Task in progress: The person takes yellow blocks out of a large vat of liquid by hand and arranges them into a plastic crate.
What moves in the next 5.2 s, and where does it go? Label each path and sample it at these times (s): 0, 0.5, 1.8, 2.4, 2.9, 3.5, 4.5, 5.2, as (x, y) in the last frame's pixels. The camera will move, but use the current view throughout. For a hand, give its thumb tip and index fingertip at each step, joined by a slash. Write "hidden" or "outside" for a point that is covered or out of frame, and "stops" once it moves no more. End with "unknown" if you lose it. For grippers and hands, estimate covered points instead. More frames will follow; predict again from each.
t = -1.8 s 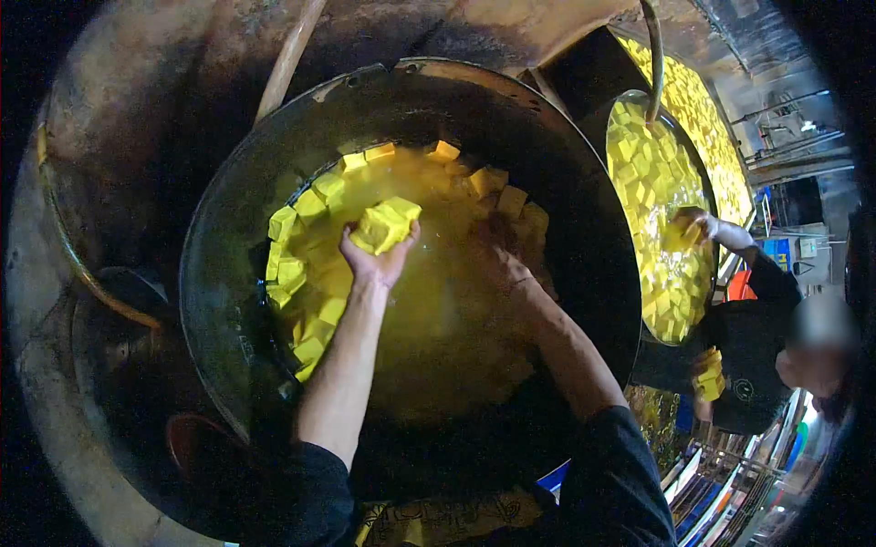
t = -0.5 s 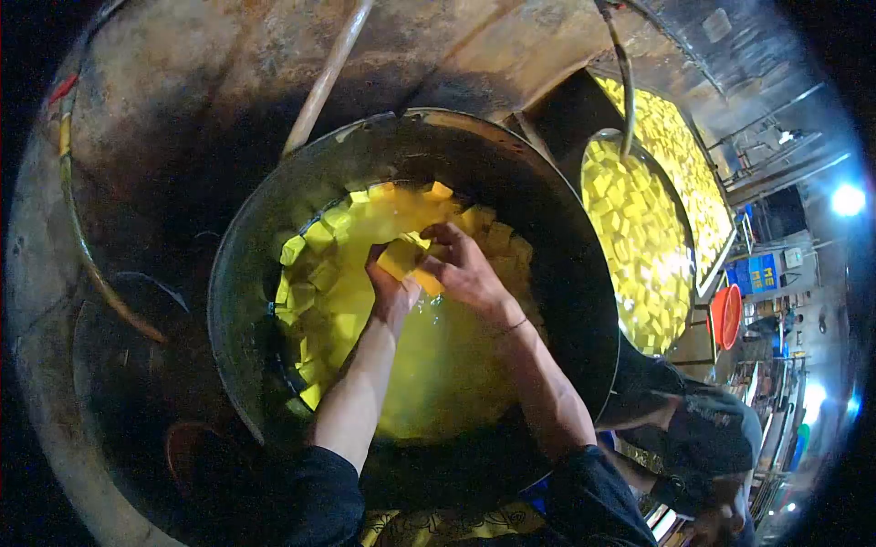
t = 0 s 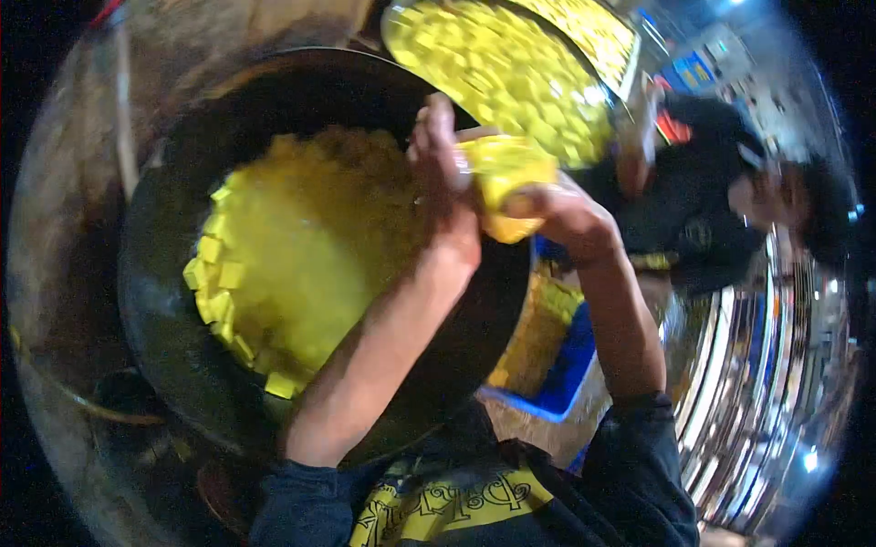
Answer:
bunch of yellow tofu blocks: (509, 185) (545, 380) hidden hidden hidden hidden hidden hidden
bunch of yellow tofu blocks: hidden hidden hidden hidden (270, 262) (273, 223) (316, 241) (289, 203)
left hand: (437, 114)/(471, 127) (567, 280)/(574, 222) (328, 382)/(329, 377) (274, 308)/(273, 301) (274, 267)/(276, 261) (255, 219)/(265, 206) (269, 249)/(296, 230) (272, 205)/(283, 189)
right hand: (519, 214)/(464, 157) (545, 371)/(543, 371) (397, 283)/(388, 267) (308, 221)/(307, 208) (304, 204)/(295, 211) (275, 222)/(270, 202) (231, 313)/(231, 300) (302, 202)/(307, 192)

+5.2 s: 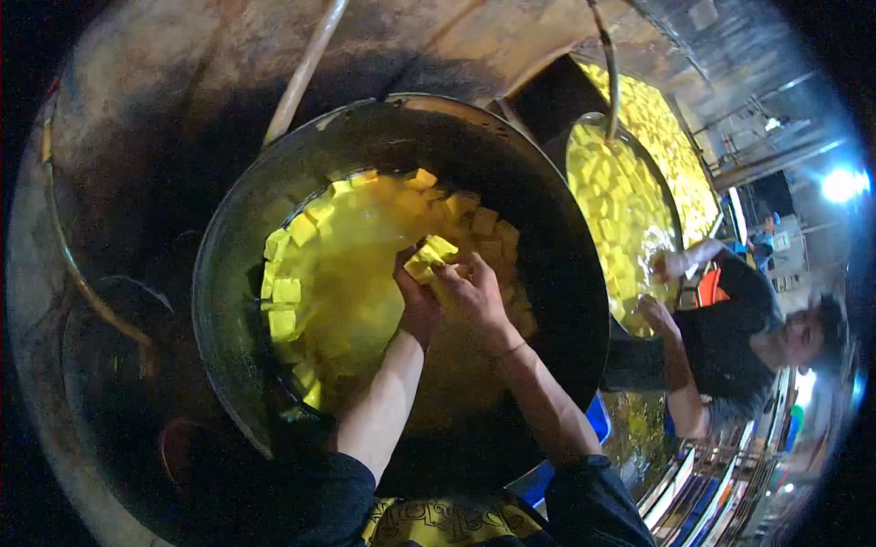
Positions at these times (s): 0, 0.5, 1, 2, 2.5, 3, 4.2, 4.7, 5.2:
bunch of yellow tofu blocks: (430, 258) (602, 350) (527, 457) hidden hidden hidden hidden hidden hidden
bunch of yellow tofu blocks: hidden hidden hidden hidden hidden hidden (408, 263) (383, 249) (380, 257)
left hand: (409, 247)/(427, 240) (599, 313)/(608, 295) (654, 420)/(656, 387) (359, 417)/(357, 406) (359, 399)/(352, 393) (416, 319)/(422, 326) (394, 251)/(409, 243) (361, 241)/(378, 232) (351, 253)/(370, 235)
right hand: (450, 271)/(453, 261) (609, 378)/(607, 318) (539, 450)/(528, 446) (511, 372)/(516, 349) (478, 333)/(479, 312) (442, 247)/(438, 233) (406, 262)/(413, 248) (476, 284)/(468, 276) (442, 278)/(440, 268)

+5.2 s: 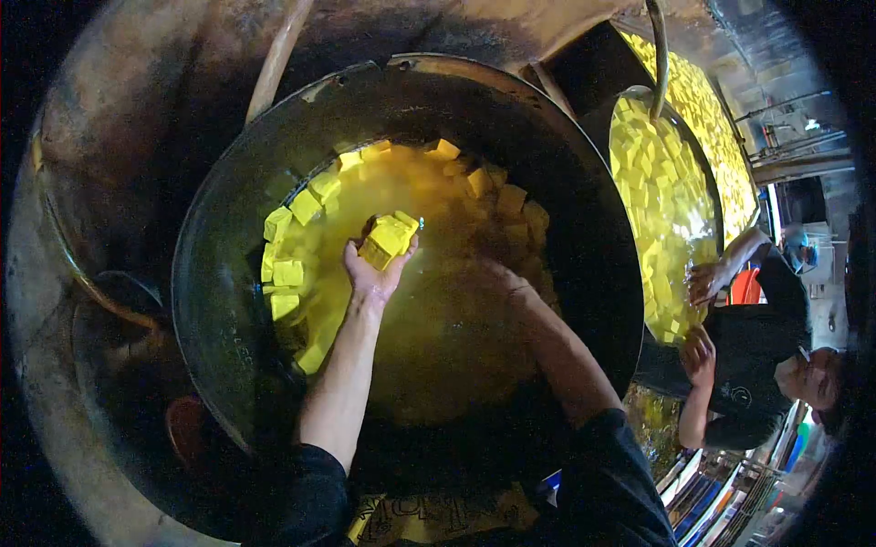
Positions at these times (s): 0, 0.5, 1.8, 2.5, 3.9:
bunch of yellow tofu blocks: (389, 239) (432, 252) (547, 478) hidden hidden
left hand: (356, 235)/(378, 215) (401, 221)/(431, 216) (513, 466)/(520, 461) (539, 511)/(555, 503) (373, 296)/(371, 290)
right hand: (460, 263)/(459, 250) (449, 256)/(448, 234) (552, 477)/(544, 469) (503, 457)/(523, 454) (443, 246)/(445, 222)

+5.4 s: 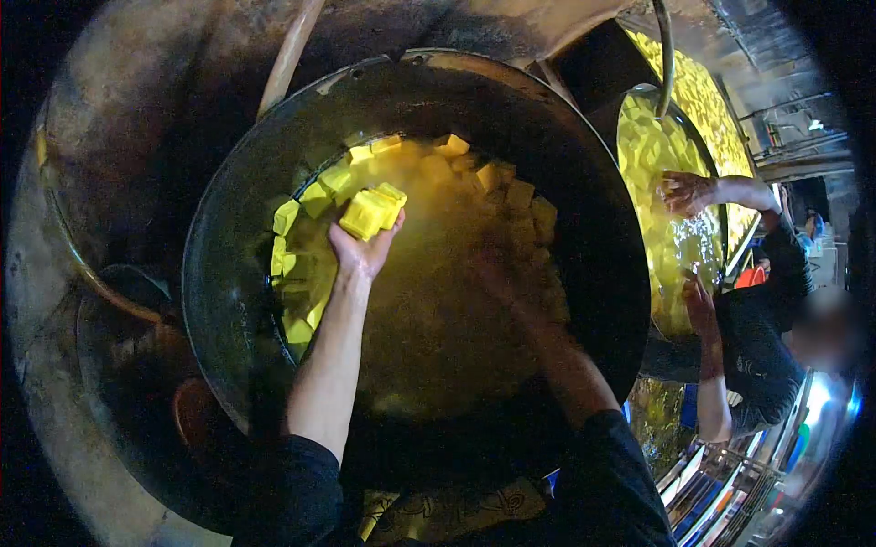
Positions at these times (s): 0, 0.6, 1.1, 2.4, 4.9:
bunch of yellow tofu blocks: (372, 211) (376, 230) (429, 245) (514, 425) hidden
left hand: (339, 206)/(364, 188) (343, 222)/(368, 207) (408, 218)/(431, 212) (678, 393)/(678, 360) (422, 241)/(445, 236)
right hand: (472, 256)/(480, 240) (425, 313)/(431, 291) (453, 258)/(454, 236) (505, 408)/(517, 408) (451, 267)/(444, 260)

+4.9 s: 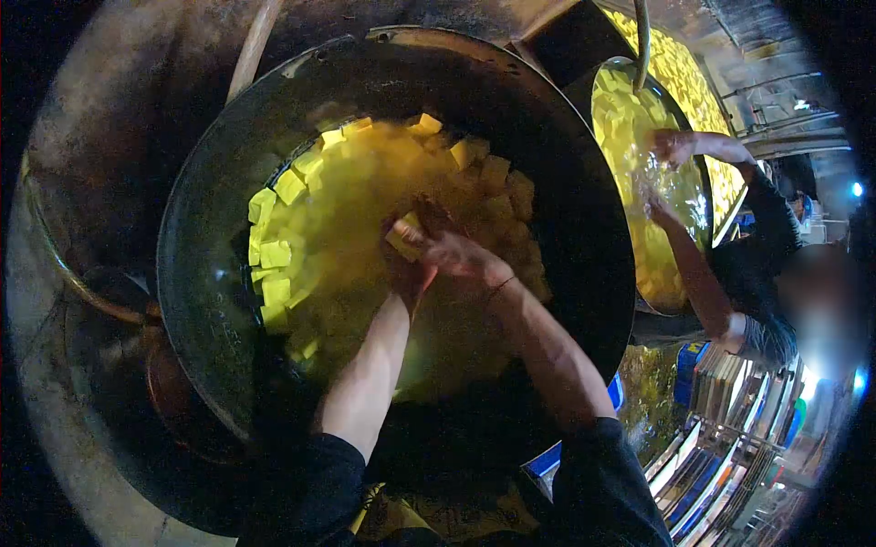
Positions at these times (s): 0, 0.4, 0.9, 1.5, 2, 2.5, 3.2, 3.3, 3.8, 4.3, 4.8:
bunch of yellow tofu blocks: (409, 235) (337, 181) (301, 183) (348, 202) (474, 227) (644, 466) (501, 429) hidden hidden hidden hidden
left hand: (396, 220)/(420, 214) (305, 174)/(334, 155) (265, 190)/(295, 160) (312, 190)/(343, 177) (446, 196)/(473, 196) (649, 418)/(638, 415) (529, 439)/(529, 434) (518, 438)/(516, 438) (540, 473)/(540, 451) (400, 367)/(397, 356) (375, 353)/(373, 346)
right hand: (428, 245)/(421, 239) (446, 291)/(447, 273) (334, 283)/(346, 277) (384, 237)/(380, 217) (468, 247)/(515, 184) (640, 466)/(643, 435) (505, 425)/(513, 422) (511, 426)/(513, 421) (502, 420)/(510, 408) (506, 418)/(507, 399) (407, 372)/(408, 356)

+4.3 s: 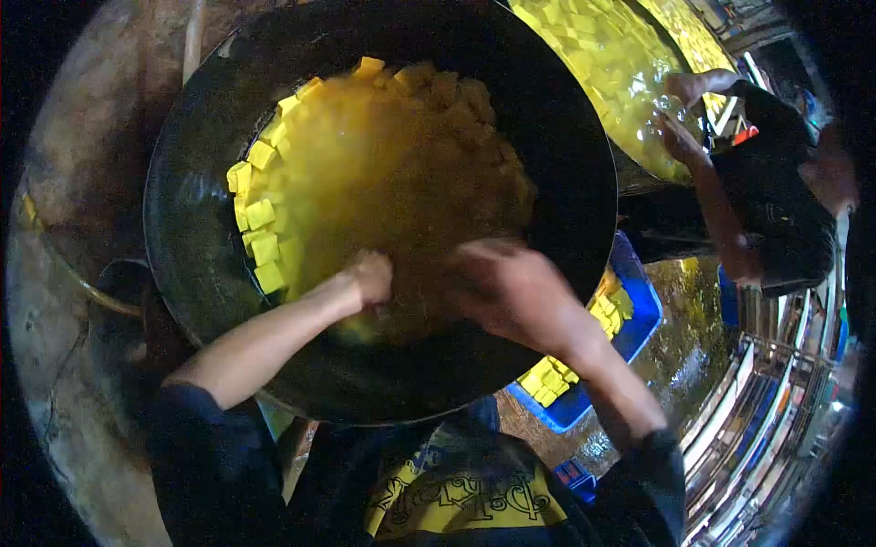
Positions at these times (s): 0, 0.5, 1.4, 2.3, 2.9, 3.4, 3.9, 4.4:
bunch of yellow tofu blocks: hidden hidden (310, 185) (360, 166) (365, 166) (333, 143) (404, 119) (662, 324)
left hand: (384, 288)/(383, 280) (364, 283)/(365, 281) (309, 180)/(322, 171) (364, 152)/(373, 149) (335, 171)/(352, 158) (317, 152)/(336, 142) (378, 102)/(406, 93) (693, 258)/(681, 187)
right hand: (479, 297)/(473, 272) (401, 298)/(401, 284) (373, 132)/(362, 131) (333, 130)/(324, 118) (290, 152)/(301, 142) (342, 105)/(337, 114) (397, 111)/(422, 53) (680, 332)/(660, 300)

